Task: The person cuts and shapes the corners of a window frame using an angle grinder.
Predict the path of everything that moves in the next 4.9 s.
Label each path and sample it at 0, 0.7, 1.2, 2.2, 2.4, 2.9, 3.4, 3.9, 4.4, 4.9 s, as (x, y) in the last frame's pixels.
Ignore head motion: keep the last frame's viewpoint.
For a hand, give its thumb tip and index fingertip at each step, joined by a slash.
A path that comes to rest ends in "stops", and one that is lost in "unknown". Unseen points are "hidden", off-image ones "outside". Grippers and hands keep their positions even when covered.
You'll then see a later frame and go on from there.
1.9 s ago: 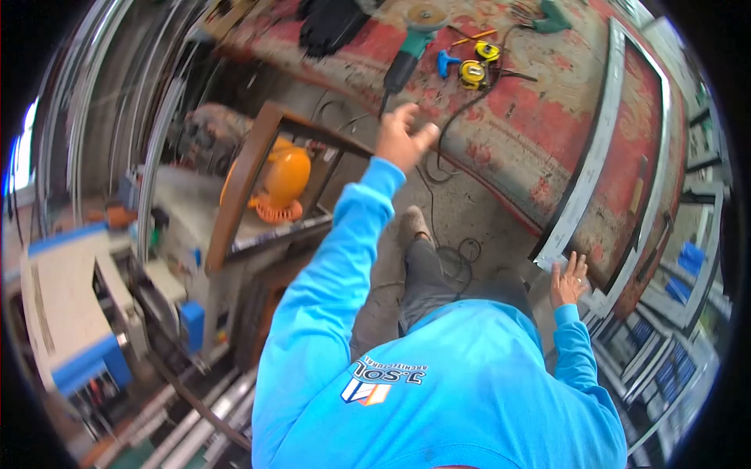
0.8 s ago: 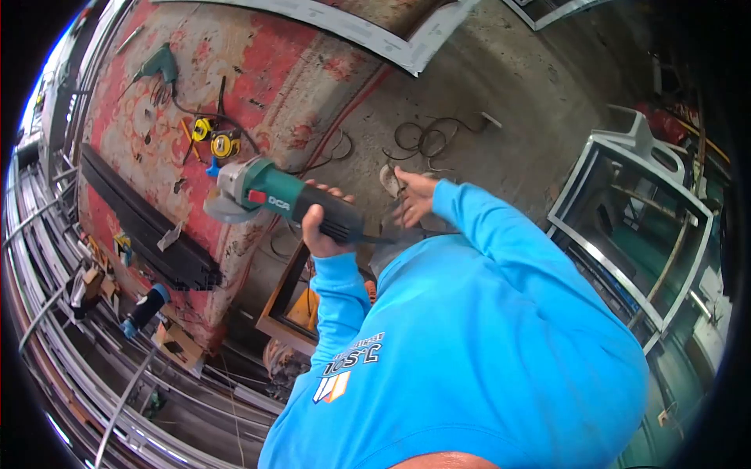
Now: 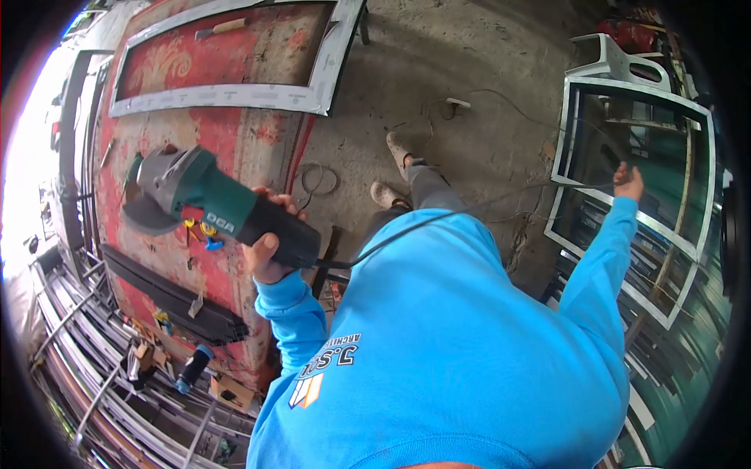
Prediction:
green angle grinder: (218, 209) outside outside outside outside (413, 0) (406, 0) outside outside (408, 4)
window frame with white protective film: (223, 56) (223, 56) (223, 56) (223, 56) (229, 51) (231, 51) (232, 47) (232, 43) (233, 39) hidden
left hand: (270, 244)/(258, 186) (438, 36)/(423, 21) (450, 41)/(437, 28) (363, 19)/(350, 16) (333, 11)/(318, 18) outside/(335, 22) unknown
right hand: (632, 165)/(625, 164) (464, 17)/(441, 20) outside/(434, 1) outside/(429, 2) (418, 6)/(420, 9) (405, 16)/(407, 17) (400, 16)/(401, 18) (399, 14)/(399, 15) (398, 13)/(399, 16) (403, 20)/(405, 19)

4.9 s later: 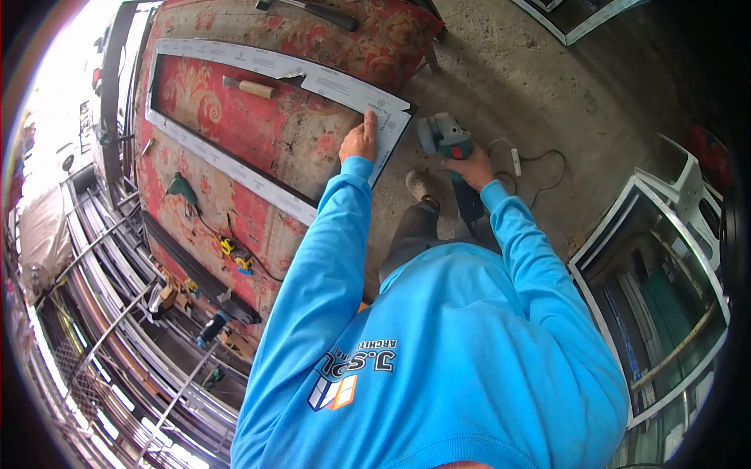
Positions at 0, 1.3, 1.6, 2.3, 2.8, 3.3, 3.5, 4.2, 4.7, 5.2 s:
green angle grinder: (455, 151) (453, 148) (453, 147) (455, 148) (454, 147) (483, 164) (505, 164) (529, 178) (530, 179) (534, 182)
right hand: (444, 160)/(452, 146) (440, 163)/(448, 147) (439, 161)/(447, 147) (441, 163)/(449, 148) (440, 162)/(448, 148) (470, 173)/(479, 160) (492, 172)/(500, 161) (519, 182)/(524, 174) stops

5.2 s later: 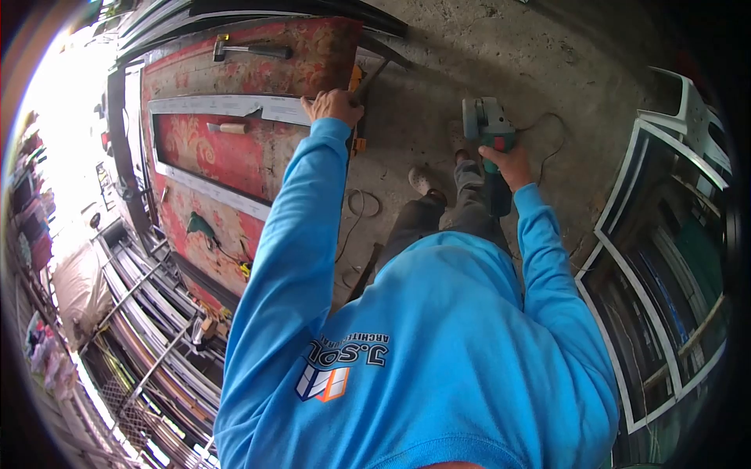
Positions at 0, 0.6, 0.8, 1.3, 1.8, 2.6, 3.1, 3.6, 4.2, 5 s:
green angle grinder: (495, 142) (503, 145) (502, 144) (501, 139) (452, 131) (396, 103) (392, 102) (393, 100) (392, 97) (388, 102)
left hand: (358, 111)/(354, 104) (354, 97)/(344, 96) (360, 100)/(351, 95) (323, 82)/(320, 83) (324, 176)/(321, 176) stops
right hand: (482, 149)/(489, 141) (491, 152)/(498, 140) (490, 151)/(498, 137) (489, 150)/(497, 135) (443, 148)/(452, 123) (413, 118)/(409, 82) (412, 113)/(406, 85) (412, 113)/(403, 79) (410, 109)/(400, 74) (407, 110)/(399, 81)

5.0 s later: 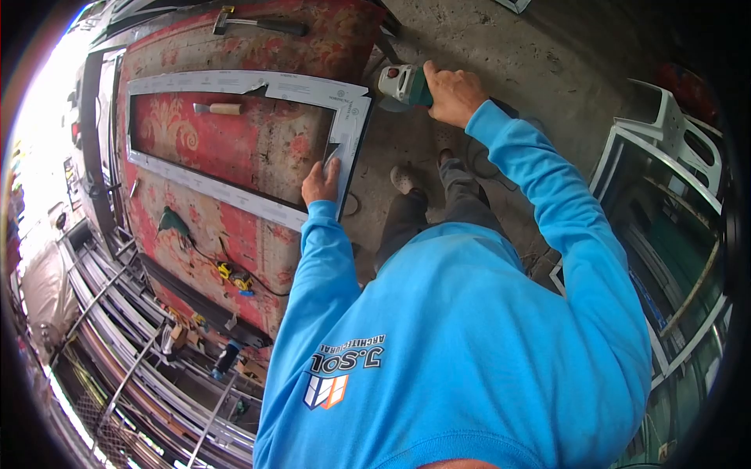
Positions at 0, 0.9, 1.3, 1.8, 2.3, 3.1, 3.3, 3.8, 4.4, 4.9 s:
green angle grinder: (419, 87) (418, 88) (429, 77) (520, 125) (520, 179) (458, 276) (449, 276) (437, 248) (432, 226) (435, 223)
window frame with white protective film: (233, 138) (234, 140) (233, 141) (231, 144) (230, 142) (267, 151) (309, 158) (336, 151) (339, 144) (338, 140)
left hand: (335, 160)/(325, 165) (335, 159)/(324, 164) (335, 160)/(324, 165) (337, 196)/(316, 185) (358, 162)/(335, 153) (358, 189)/(350, 159) (388, 191)/(375, 160) (379, 155)/(364, 149) stops
right hand: (436, 98)/(433, 68) (435, 101)/(434, 72) (446, 94)/(448, 66) (513, 143)/(533, 120) (504, 192)/(525, 175) (441, 281)/(459, 268) (433, 281)/(450, 270) (426, 251)/(437, 241) (419, 228)/(432, 218) (420, 225)/(430, 217)

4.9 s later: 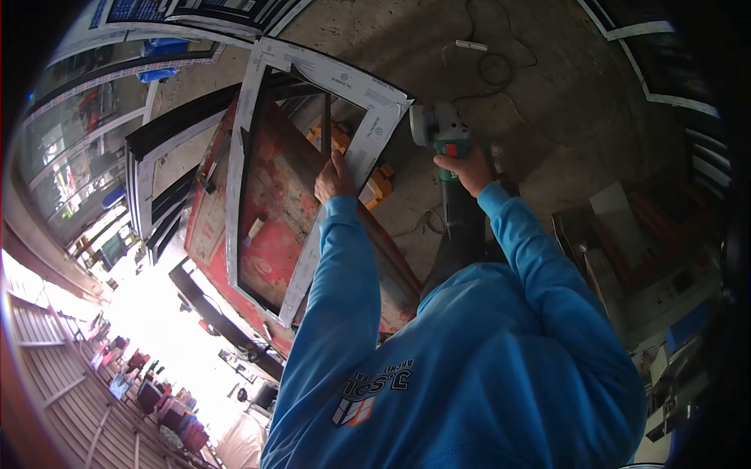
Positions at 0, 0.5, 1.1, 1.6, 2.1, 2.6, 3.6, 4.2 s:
green angle grinder: (451, 144) (451, 145) (455, 144) (452, 144) (454, 144) (453, 142) (466, 149) (462, 144)
right hand: (436, 160)/(443, 145) (437, 160)/(443, 144) (443, 158)/(448, 144) (438, 158)/(443, 145) (442, 156)/(446, 144) (442, 156)/(445, 143) (454, 164)/(457, 147) (449, 156)/(455, 140)

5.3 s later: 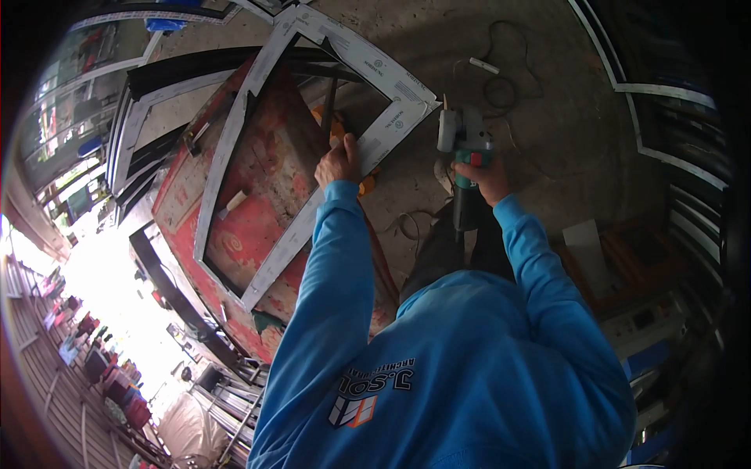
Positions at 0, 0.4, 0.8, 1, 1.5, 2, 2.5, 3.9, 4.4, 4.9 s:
green angle grinder: (469, 156) (470, 155) (470, 155) (469, 155) (468, 155) (492, 175) (548, 211) (548, 212) (531, 209) (537, 215)
window frame with white protective film: (287, 152) (286, 152) (287, 152) (288, 151) (289, 152) (293, 154) (319, 158) stops
left hand: (348, 135)/(348, 146) (348, 135)/(348, 146) (349, 135)/(348, 146) (349, 135)/(348, 146) (349, 135)/(348, 146) (349, 135)/(345, 144) (425, 120)/(416, 100) (451, 103)/(443, 99) (443, 106)/(440, 94) (441, 86)/(433, 82)
right hand: (458, 168)/(461, 156) (458, 166)/(463, 152) (456, 166)/(462, 149) (457, 166)/(463, 148) (457, 166)/(459, 154) (481, 185)/(486, 170) (539, 217)/(542, 204) (541, 218)/(542, 207) (522, 221)/(528, 202) (527, 227)/(530, 209)

